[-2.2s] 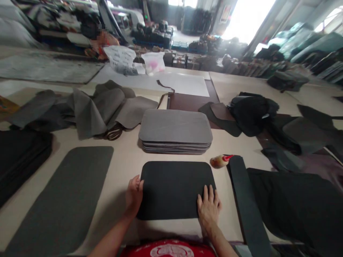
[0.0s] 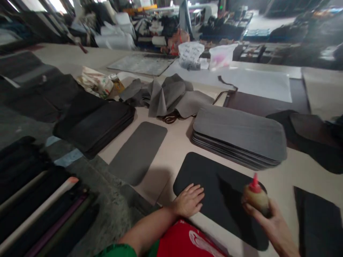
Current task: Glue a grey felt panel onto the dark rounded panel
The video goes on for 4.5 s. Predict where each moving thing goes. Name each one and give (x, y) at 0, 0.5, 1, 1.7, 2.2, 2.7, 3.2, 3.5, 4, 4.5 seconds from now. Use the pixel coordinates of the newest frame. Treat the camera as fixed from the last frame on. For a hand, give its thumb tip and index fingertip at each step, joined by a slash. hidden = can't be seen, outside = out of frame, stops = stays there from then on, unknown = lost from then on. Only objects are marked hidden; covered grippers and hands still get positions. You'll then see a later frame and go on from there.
glue bottle with red nozzle: (256, 198) (200, 195) (193, 194) (189, 194) (191, 179) (200, 159) (233, 173) (271, 195) (293, 213) outside
left hand: (202, 207)/(204, 196) (201, 209)/(199, 207) (203, 214)/(203, 204) (202, 213)/(202, 207) (203, 212)/(206, 202) (203, 213)/(207, 200) (202, 211)/(207, 200) (200, 207)/(204, 195) (195, 188)/(197, 167) (196, 188)/(197, 166)
right hand: (248, 204)/(255, 198) (201, 200)/(204, 190) (195, 195)/(194, 192) (192, 197)/(187, 197) (194, 183)/(190, 182) (202, 161)/(200, 160) (236, 174)/(235, 171) (267, 192)/(271, 193) (285, 208)/(292, 211) outside

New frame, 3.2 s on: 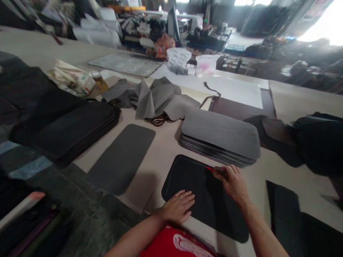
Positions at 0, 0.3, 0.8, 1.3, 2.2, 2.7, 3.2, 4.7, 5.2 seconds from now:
glue bottle with red nozzle: (219, 173) (251, 190) (269, 205) (274, 246) (232, 235) (187, 198) (209, 199) (262, 168) (262, 168)
long dark strip: (287, 218) (287, 218) (287, 218) (287, 218) (287, 218) (287, 218) (287, 218) (292, 207) (293, 240)
left hand: (191, 214)/(195, 202) (189, 209)/(193, 197) (184, 190)/(185, 170) (185, 190)/(186, 168) (186, 179)/(186, 168) (189, 172)/(186, 168) (185, 173)/(185, 168) unknown
right hand: (221, 174)/(220, 171) (247, 188)/(250, 188) (262, 201)/(267, 203) (271, 246)/(275, 248) (234, 239)/(236, 237) (191, 201)/(190, 199) (213, 199)/(215, 196) (278, 200)/(285, 201) (283, 211)/(284, 216)

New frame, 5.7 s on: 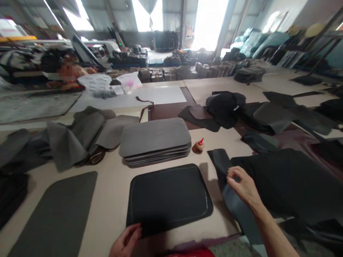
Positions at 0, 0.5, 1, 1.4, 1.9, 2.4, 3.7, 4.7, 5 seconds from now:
long dark strip: (235, 196) (163, 233) (156, 231) (166, 210) (169, 212) (169, 213) (165, 220) (149, 231) (154, 227)
left hand: (142, 225)/(145, 222) (165, 209)/(163, 215) (112, 209)/(113, 204) (130, 210)/(130, 206) (132, 217)/(128, 228) (130, 223)/(126, 233) (127, 226)/(128, 229) (127, 228)/(128, 233) (128, 229)/(128, 233)
right hand: (229, 179)/(230, 181) (187, 250)/(182, 242) (202, 233)/(204, 223) (209, 194)/(211, 193) (207, 196)/(211, 199) (206, 199)/(213, 203) (206, 199)/(214, 195) unknown

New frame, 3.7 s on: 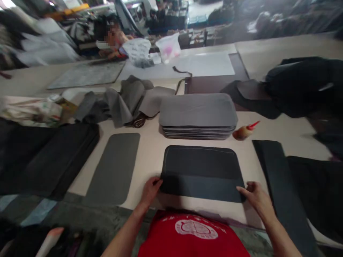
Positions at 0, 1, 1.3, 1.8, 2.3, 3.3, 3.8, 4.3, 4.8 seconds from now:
glue bottle with red nozzle: (244, 132) (244, 132) (244, 132) (244, 132) (244, 132) (244, 132) (243, 140) (241, 150) (187, 183)
long dark strip: (201, 188) (183, 193) (187, 191) (189, 191) (193, 189) stops
left hand: (161, 180)/(160, 182) (160, 181)/(161, 185) (160, 182)/(160, 185) (160, 182)/(160, 177) (159, 181)/(161, 176) (162, 186)/(164, 177) (160, 184)/(164, 176) (161, 186)/(165, 177) (163, 190)/(163, 175)

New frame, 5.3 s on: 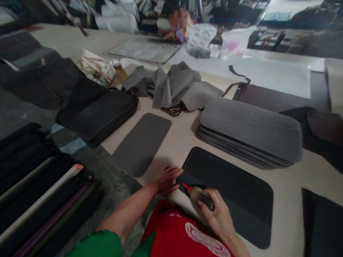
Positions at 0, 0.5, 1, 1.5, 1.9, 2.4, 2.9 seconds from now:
glue bottle with red nozzle: (200, 198) (194, 197) (193, 196) (204, 201) (211, 205) (191, 194) (225, 216)
right hand: (202, 202)/(202, 196) (199, 201)/(195, 192) (197, 198)/(193, 191) (208, 205)/(204, 199) (215, 209)/(211, 203) (197, 198)/(193, 192) (229, 220)/(227, 216)

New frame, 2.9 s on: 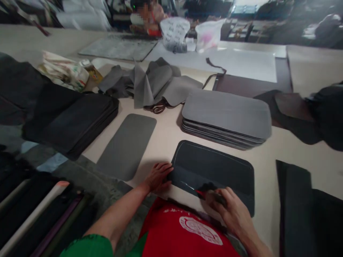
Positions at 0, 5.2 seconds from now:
glue bottle with red nozzle: (214, 198) (270, 148)
grey felt panel: (127, 146) (221, 171)
left hand: (170, 182)/(173, 169) (179, 162)/(174, 167)

